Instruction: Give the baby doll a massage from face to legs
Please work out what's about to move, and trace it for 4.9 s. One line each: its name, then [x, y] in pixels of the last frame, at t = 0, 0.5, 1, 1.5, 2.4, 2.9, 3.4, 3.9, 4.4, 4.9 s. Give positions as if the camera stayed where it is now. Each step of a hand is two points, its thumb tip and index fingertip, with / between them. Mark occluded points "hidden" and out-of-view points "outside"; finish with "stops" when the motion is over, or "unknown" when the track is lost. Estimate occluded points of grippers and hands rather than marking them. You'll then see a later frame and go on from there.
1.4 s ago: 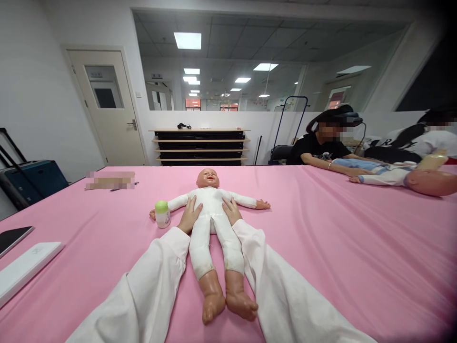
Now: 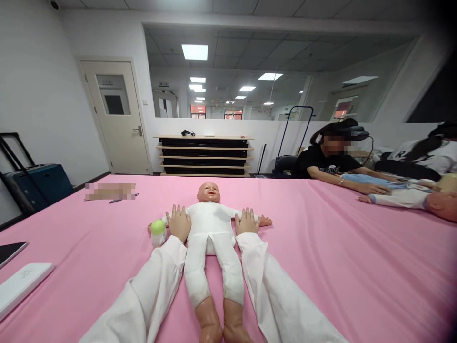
left hand: [186, 214]/[185, 206] [182, 219]/[179, 209] [195, 203]/[188, 196] [189, 210]/[185, 204] [186, 211]/[179, 203] [192, 213]/[191, 206] [179, 215]/[171, 207] [189, 216]/[189, 207] [178, 215]/[174, 207] [211, 238]/[215, 224]
right hand: [237, 213]/[242, 206] [245, 222]/[249, 214] [221, 206]/[223, 196] [233, 211]/[238, 205] [227, 218]/[230, 210] [223, 218]/[226, 210] [228, 218]/[232, 208] unknown

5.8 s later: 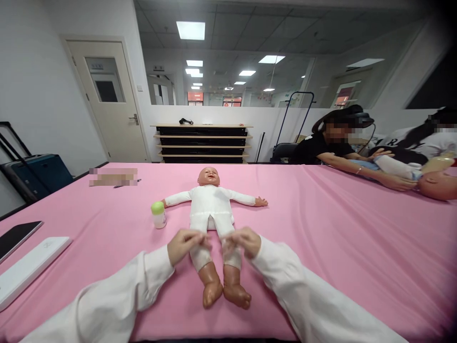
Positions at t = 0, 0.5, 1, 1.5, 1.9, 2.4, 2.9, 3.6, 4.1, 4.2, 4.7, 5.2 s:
left hand: [204, 236]/[213, 238] [204, 272]/[215, 252] [205, 216]/[209, 204] [210, 214]/[215, 205] [193, 206]/[194, 203] [198, 208]/[201, 208] [209, 212]/[214, 203] [190, 204]/[192, 200] [184, 209]/[181, 198] [184, 210]/[179, 198] [180, 213]/[171, 201] [180, 220]/[175, 215]
right hand: [229, 239]/[214, 239] [224, 279]/[211, 261] [217, 214]/[210, 212] [216, 217]/[208, 213] [222, 210]/[222, 203] [222, 207]/[223, 199] [215, 210]/[215, 202] [237, 202]/[237, 196] [253, 203]/[252, 195] [252, 204]/[253, 196] [257, 210]/[262, 200] [252, 216]/[248, 207]

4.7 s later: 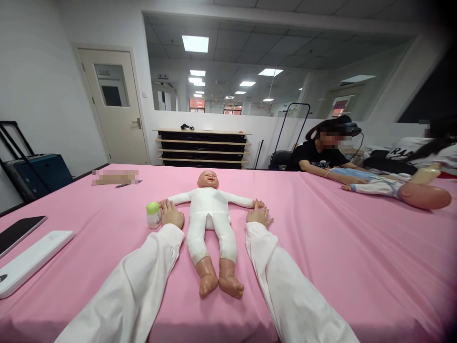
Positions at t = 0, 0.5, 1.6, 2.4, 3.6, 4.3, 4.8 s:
baby doll with white cloth body: [209, 209] [209, 209] [209, 209] [209, 209] [215, 200] stops
left hand: [179, 213]/[170, 201] [179, 219]/[174, 215] [180, 219]/[177, 215] [177, 221]/[179, 216] [185, 178]/[175, 177] [195, 179]/[186, 175] [197, 181]/[193, 178]
right hand: [252, 212]/[257, 203] [248, 218]/[244, 210] [234, 221]/[230, 213] [231, 222]/[227, 217] [231, 181]/[233, 179] [231, 180]/[234, 173] [228, 181]/[227, 177]

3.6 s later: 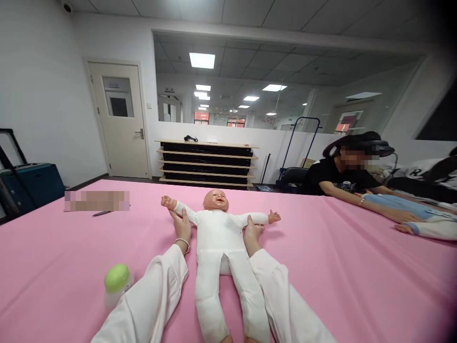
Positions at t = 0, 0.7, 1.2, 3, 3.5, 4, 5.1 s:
left hand: [182, 208]/[168, 204] [195, 207]/[184, 200] [197, 210]/[193, 205] [190, 225]/[178, 212] [190, 245]/[193, 234] [193, 231]/[181, 216] [204, 211]/[201, 205]
right hand: [242, 211]/[244, 208] [243, 211]/[246, 201] [239, 212]/[237, 204] [243, 229]/[249, 218] [255, 242]/[254, 237] [255, 232]/[260, 223] [238, 216]/[239, 207]

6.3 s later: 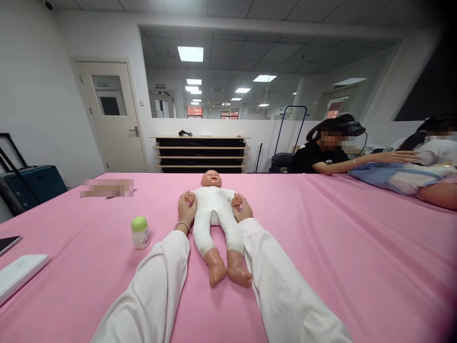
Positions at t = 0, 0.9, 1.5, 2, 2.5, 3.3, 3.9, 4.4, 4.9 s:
left hand: [194, 200]/[189, 193] [191, 215]/[181, 200] [191, 212]/[183, 200] [194, 190]/[182, 181] [195, 189]/[189, 180] [195, 190]/[189, 183] [193, 193]/[185, 182] [195, 209]/[190, 197] [184, 225]/[188, 210]
right hand: [232, 206]/[235, 195] [241, 216]/[246, 212] [237, 214]/[240, 208] [238, 188]/[244, 184] [232, 192]/[234, 185] [232, 193]/[240, 187] [236, 195]/[245, 184] [232, 209]/[236, 205] [236, 227]/[236, 219]

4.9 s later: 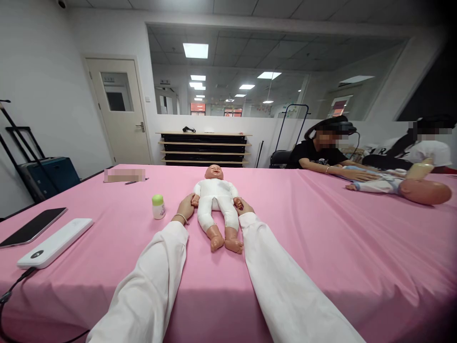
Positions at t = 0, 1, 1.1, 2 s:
left hand: [192, 204]/[196, 193] [201, 176]/[194, 171] stops
right hand: [234, 206]/[234, 200] [232, 180]/[229, 177] [232, 180]/[229, 178] [234, 182]/[242, 171]

